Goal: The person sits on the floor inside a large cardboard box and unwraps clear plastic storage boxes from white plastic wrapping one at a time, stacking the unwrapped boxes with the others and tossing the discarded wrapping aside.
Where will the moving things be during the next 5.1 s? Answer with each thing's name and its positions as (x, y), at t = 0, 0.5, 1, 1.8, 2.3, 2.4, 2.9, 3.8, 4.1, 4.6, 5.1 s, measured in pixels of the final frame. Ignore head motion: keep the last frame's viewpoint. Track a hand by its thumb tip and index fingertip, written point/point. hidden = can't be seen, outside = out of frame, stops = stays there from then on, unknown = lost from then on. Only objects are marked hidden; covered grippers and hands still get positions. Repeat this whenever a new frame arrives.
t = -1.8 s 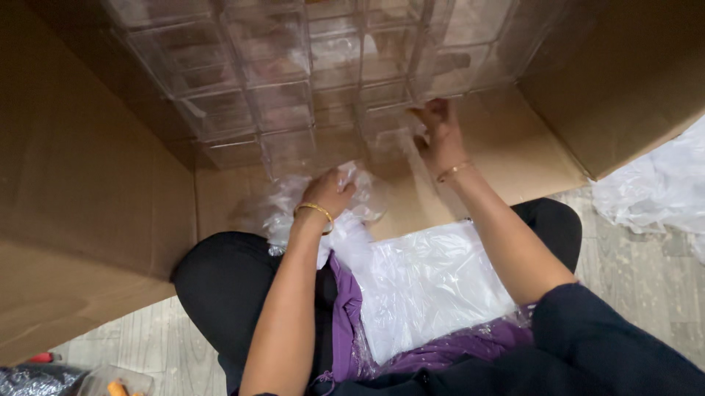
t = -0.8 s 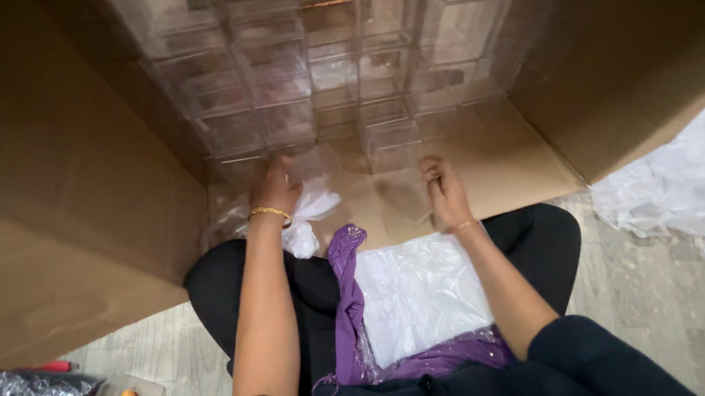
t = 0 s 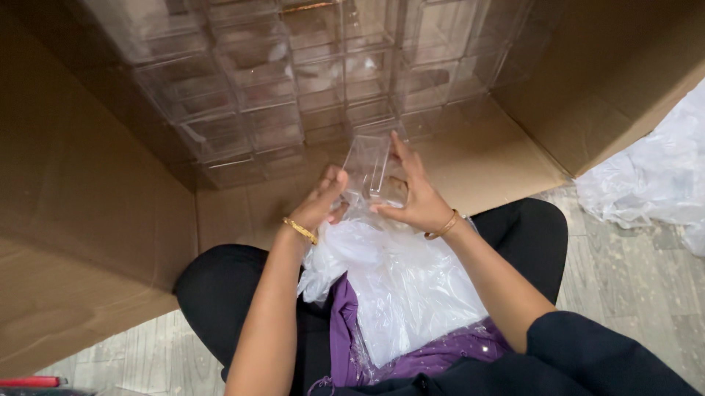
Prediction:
bunch of thin white plastic bags: (336, 247) (342, 248) (342, 249) (340, 247) (345, 252) (349, 255) (373, 255) (395, 264) (400, 264) (376, 259) (375, 242)
clear plastic box: (369, 167) (364, 166) (369, 170) (392, 167) (395, 175) stops
left hand: (349, 175)/(347, 179) (343, 167)/(344, 179) (344, 170)/(345, 182) (355, 189)/(351, 190) (360, 227)/(349, 224) (365, 227)/(359, 224) (383, 225)/(372, 222) (392, 237)/(387, 225) (397, 237)/(390, 224) (377, 234)/(369, 220) (364, 170)/(351, 150)
right hand: (374, 212)/(394, 136) (371, 211)/(392, 132) (369, 214)/(392, 136) (375, 200)/(428, 140) (401, 225)/(439, 171) (403, 220)/(434, 177) (435, 248)/(432, 204) (430, 254)/(436, 218) (422, 276)/(445, 233) (427, 259)/(437, 228) (432, 254)/(431, 225)

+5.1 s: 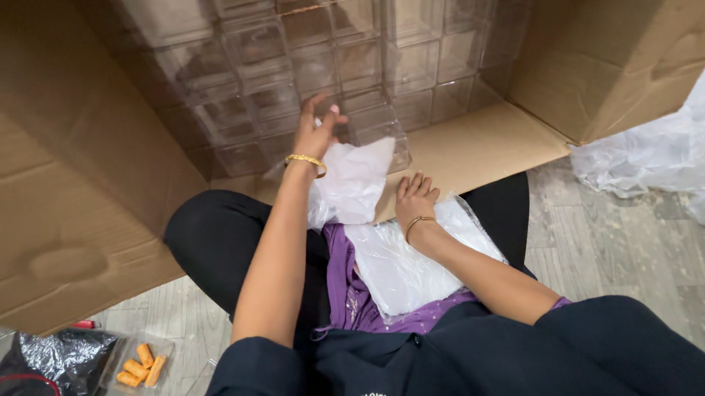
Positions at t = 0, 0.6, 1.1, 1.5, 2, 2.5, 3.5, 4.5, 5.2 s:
bunch of thin white plastic bags: (350, 181) (360, 198) (366, 193) (374, 192) (376, 193) (354, 191) (367, 201) (383, 192) (380, 197)
thin translucent plastic bag: hidden hidden hidden hidden (391, 163) (391, 167) (414, 186) hidden (617, 200)
left hand: (335, 112)/(327, 99) (347, 121)/(357, 112) (374, 152)/(373, 125) (370, 153)/(372, 137) (377, 147)/(376, 150) (363, 143)/(355, 148) (373, 166)/(375, 166) (379, 145)/(367, 132) (362, 144)/(374, 156)
right hand: (409, 202)/(407, 175) (369, 176)/(378, 127) (383, 171)/(380, 170) (402, 161)/(401, 158) (409, 146)/(404, 149) (416, 123)/(412, 121) (418, 156)/(418, 152) unknown

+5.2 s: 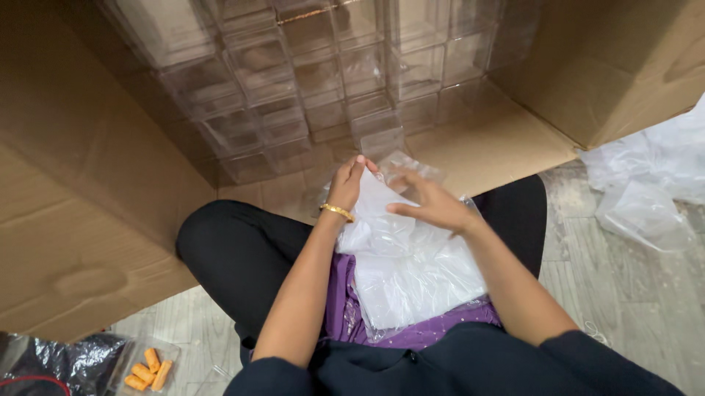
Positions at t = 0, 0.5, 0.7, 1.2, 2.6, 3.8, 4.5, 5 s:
bunch of thin white plastic bags: (380, 209) (379, 214) (383, 215) (387, 217) (366, 204) (371, 209) (375, 201) (369, 204)
clear plastic box: (379, 134) (379, 134) (379, 134) (379, 134) (379, 134) (425, 197) (642, 208) (642, 208)
thin translucent plastic bag: hidden hidden (408, 170) (419, 190) (393, 180) (419, 199) (643, 212) (643, 212)
left hand: (362, 155)/(375, 167) (384, 174)/(379, 175) (387, 175)/(377, 176) (398, 177)/(401, 182) (355, 157)/(353, 149) (379, 169)/(384, 165) (364, 155)/(378, 163) (359, 156)/(365, 150)
right hand: (398, 204)/(402, 172) (411, 184)/(408, 182) (408, 183)/(404, 178) (421, 159)/(419, 159) (410, 152)/(407, 139) (457, 176)/(449, 176) (477, 150)/(468, 140) (384, 193)/(381, 192)

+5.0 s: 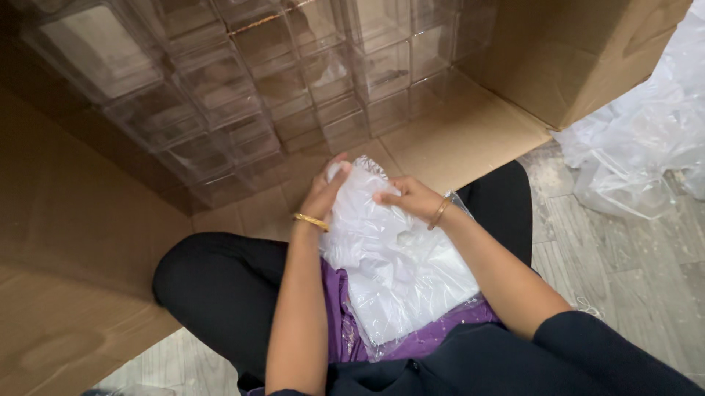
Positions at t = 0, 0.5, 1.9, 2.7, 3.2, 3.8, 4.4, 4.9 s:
bunch of thin white plastic bags: (361, 215) (371, 215) (350, 195) (343, 208) (258, 169) (203, 153) (236, 147) (297, 190)
clear plastic box: (344, 130) (344, 130) (355, 124) (404, 152) (592, 151) (557, 139) stops
clear plastic box: hidden hidden hidden hidden (219, 71) (232, 79) (238, 66) (340, 122)
thin translucent plastic bag: hidden (373, 185) (360, 135) (395, 147) (596, 143) (573, 141) stops
left hand: (345, 167)/(350, 158) (359, 171)/(355, 165) (330, 136)/(331, 137) (352, 135)/(351, 132) (252, 108)/(252, 101) (224, 87)/(199, 48) (254, 87)/(216, 50) (310, 134)/(310, 105)
right hand: (376, 201)/(372, 200) (387, 178)/(383, 177) (393, 129)/(379, 110) (395, 134)/(375, 136) (628, 166)/(618, 162) (548, 127)/(600, 113) (318, 111)/(322, 48) (339, 144)/(341, 89)

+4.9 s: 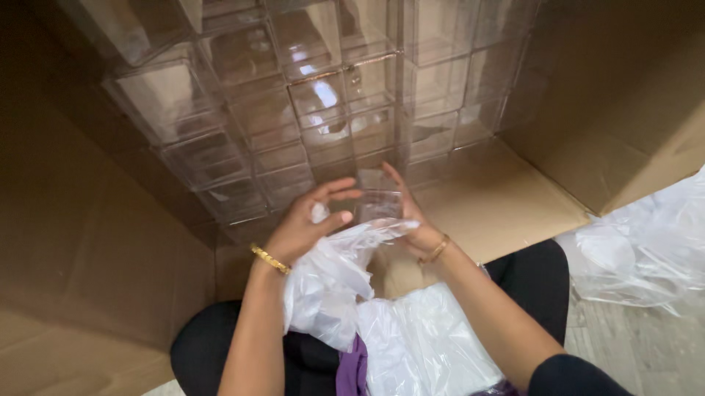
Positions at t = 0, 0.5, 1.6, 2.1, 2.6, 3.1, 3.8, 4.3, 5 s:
bunch of thin white plastic bags: (328, 275) (275, 252) (343, 277) (345, 285) (342, 290) (343, 290) (353, 273) (358, 266) (370, 269)
clear plastic box: (378, 196) (416, 196) (367, 210) (371, 216) (372, 221) (373, 224) (427, 199) (428, 186) (428, 186)
left hand: (351, 218)/(353, 183) (308, 199)/(296, 184) (342, 198)/(349, 189) (355, 207)/(356, 200) (358, 210)/(358, 201) (360, 213)/(365, 207) (359, 206)/(355, 196) (347, 197)/(354, 197) (377, 226)/(375, 221)
right hand: (377, 225)/(383, 164) (425, 195)/(418, 158) (382, 247)/(390, 178) (381, 258)/(380, 182) (379, 262)/(379, 186) (378, 265)/(381, 189) (406, 220)/(448, 178) (378, 238)/(379, 205) (399, 225)/(392, 220)

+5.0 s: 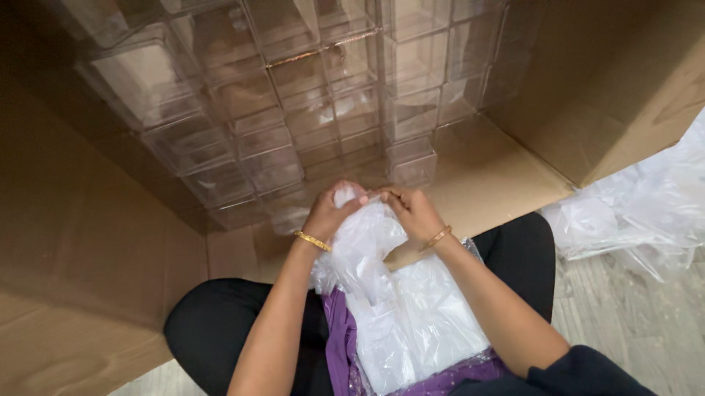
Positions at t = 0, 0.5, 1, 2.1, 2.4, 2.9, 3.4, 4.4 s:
bunch of thin white plastic bags: (358, 242) (371, 238) (384, 224) (365, 264) (230, 261) (219, 243) (231, 239) (226, 260)
clear plastic box: (411, 162) (411, 162) (411, 162) (572, 197) (612, 219) (596, 231) stops
clear plastic box: hidden hidden hidden hidden hidden (168, 183) (178, 185) (203, 205)
thin translucent plastic bag: (374, 215) (398, 209) (418, 193) (572, 195) (612, 222) (601, 233) stops
left hand: (363, 199)/(361, 196) (359, 178)/(358, 182) (389, 166)/(384, 151) (387, 212)/(390, 203) (253, 213)/(249, 208) (189, 188)/(168, 184) (201, 186)/(182, 174) (209, 215)/(168, 208)
right hand: (385, 198)/(378, 194) (452, 183)/(447, 184) (443, 168)/(436, 152) (608, 220)/(587, 203) (682, 223)/(665, 213) (547, 184)/(593, 166) (340, 192)/(341, 148) (338, 177)/(334, 139)

